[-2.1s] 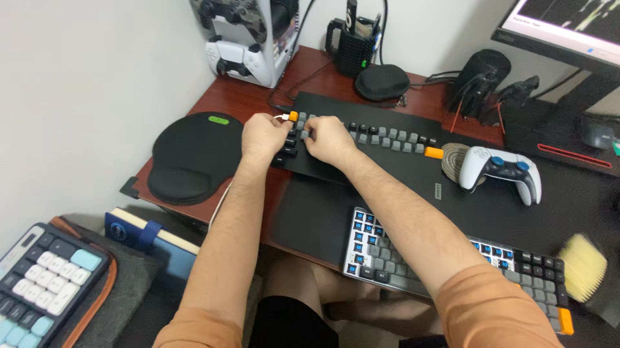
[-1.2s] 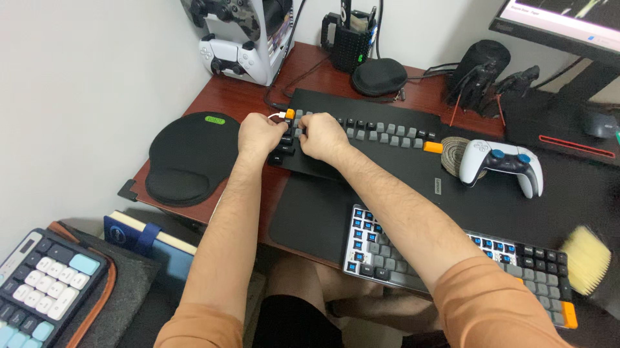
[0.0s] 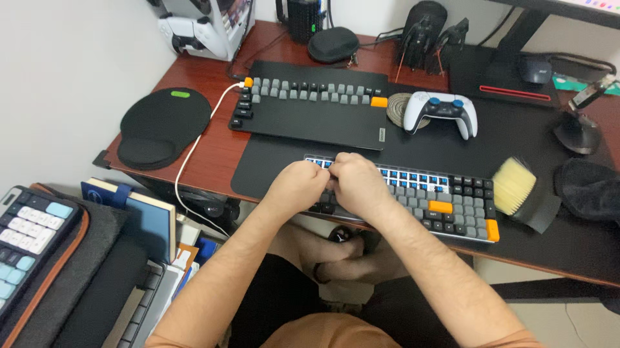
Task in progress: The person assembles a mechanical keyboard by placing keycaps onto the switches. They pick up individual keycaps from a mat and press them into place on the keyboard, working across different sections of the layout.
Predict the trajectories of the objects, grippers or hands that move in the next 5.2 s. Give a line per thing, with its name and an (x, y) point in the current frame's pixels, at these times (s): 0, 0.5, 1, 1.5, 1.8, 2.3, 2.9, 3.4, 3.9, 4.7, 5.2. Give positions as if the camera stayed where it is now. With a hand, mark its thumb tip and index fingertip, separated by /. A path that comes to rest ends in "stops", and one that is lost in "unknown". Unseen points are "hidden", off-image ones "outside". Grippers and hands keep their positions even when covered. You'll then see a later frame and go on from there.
gray keycap: (315, 165) (303, 150) (291, 135) (270, 109) (268, 100) stops
gray keycap: (331, 181) (331, 181) (331, 181) (331, 181) (331, 181) (331, 181) hidden hidden hidden (323, 150) (328, 138)
blue keyboard switch: hidden hidden hidden hidden hidden hidden hidden hidden hidden (320, 156) (323, 142)
left hand: (325, 174)/(321, 185) (323, 166)/(323, 170) (289, 128)/(291, 128) (247, 100)/(247, 99) (228, 101)/(231, 104) (231, 106)/(234, 109) (315, 175)/(316, 182) (336, 179)/(331, 184) (342, 168)/(333, 180) (319, 143)/(325, 147) (328, 147)/(330, 143)
right hand: (330, 183)/(333, 179) (339, 179)/(333, 173) (291, 141)/(288, 132) (272, 116)/(274, 105) (269, 105)/(272, 99) (269, 105)/(272, 97) (334, 181)/(337, 168) (342, 190)/(346, 183) (351, 191)/(346, 178) (328, 153)/(328, 148) (329, 142)/(326, 140)

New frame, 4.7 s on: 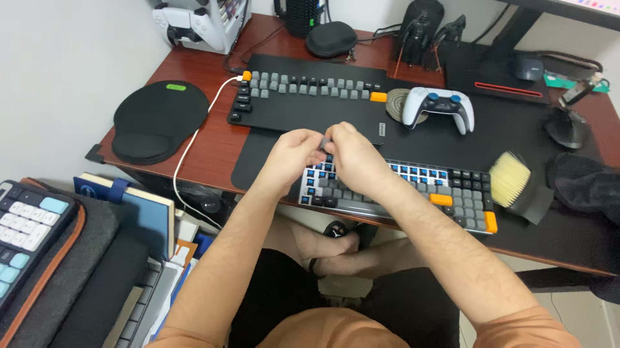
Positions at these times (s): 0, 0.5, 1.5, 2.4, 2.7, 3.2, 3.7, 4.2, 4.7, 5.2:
gray keycap: (325, 143) (330, 131) (301, 106) (278, 91) (274, 97) stops
blue keyboard switch: (322, 149) (324, 134) (286, 129) (275, 134) (303, 144) (343, 165) (339, 176) hidden hidden hidden
left hand: (321, 136)/(326, 140) (330, 140)/(331, 136) (289, 132)/(287, 132) (278, 137)/(278, 136) (303, 150)/(302, 144) (344, 172)/(343, 160) (303, 162)/(300, 155) (307, 166)/(308, 156) (310, 180)/(322, 165) (319, 189)/(335, 173)
right hand: (330, 145)/(330, 141) (331, 135)/(327, 133) (298, 111)/(303, 105) (273, 93)/(280, 83) (313, 143)/(313, 140) (350, 165)/(348, 163) (342, 171)/(342, 171) (342, 172)/(344, 172) (353, 175)/(348, 174) (348, 175)/(346, 174)

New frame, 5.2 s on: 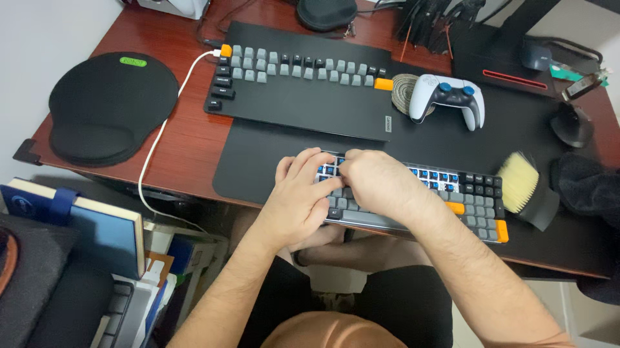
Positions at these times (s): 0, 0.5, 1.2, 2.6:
blue keyboard switch: hidden (345, 184) (347, 185) (337, 196)
left hand: (321, 204)/(341, 184) (324, 208)/(342, 186) (323, 206)/(339, 184) (382, 304)/(366, 294)
right hand: (353, 184)/(349, 181) (351, 185)/(346, 184) (357, 181)/(352, 174) (407, 275)/(425, 288)

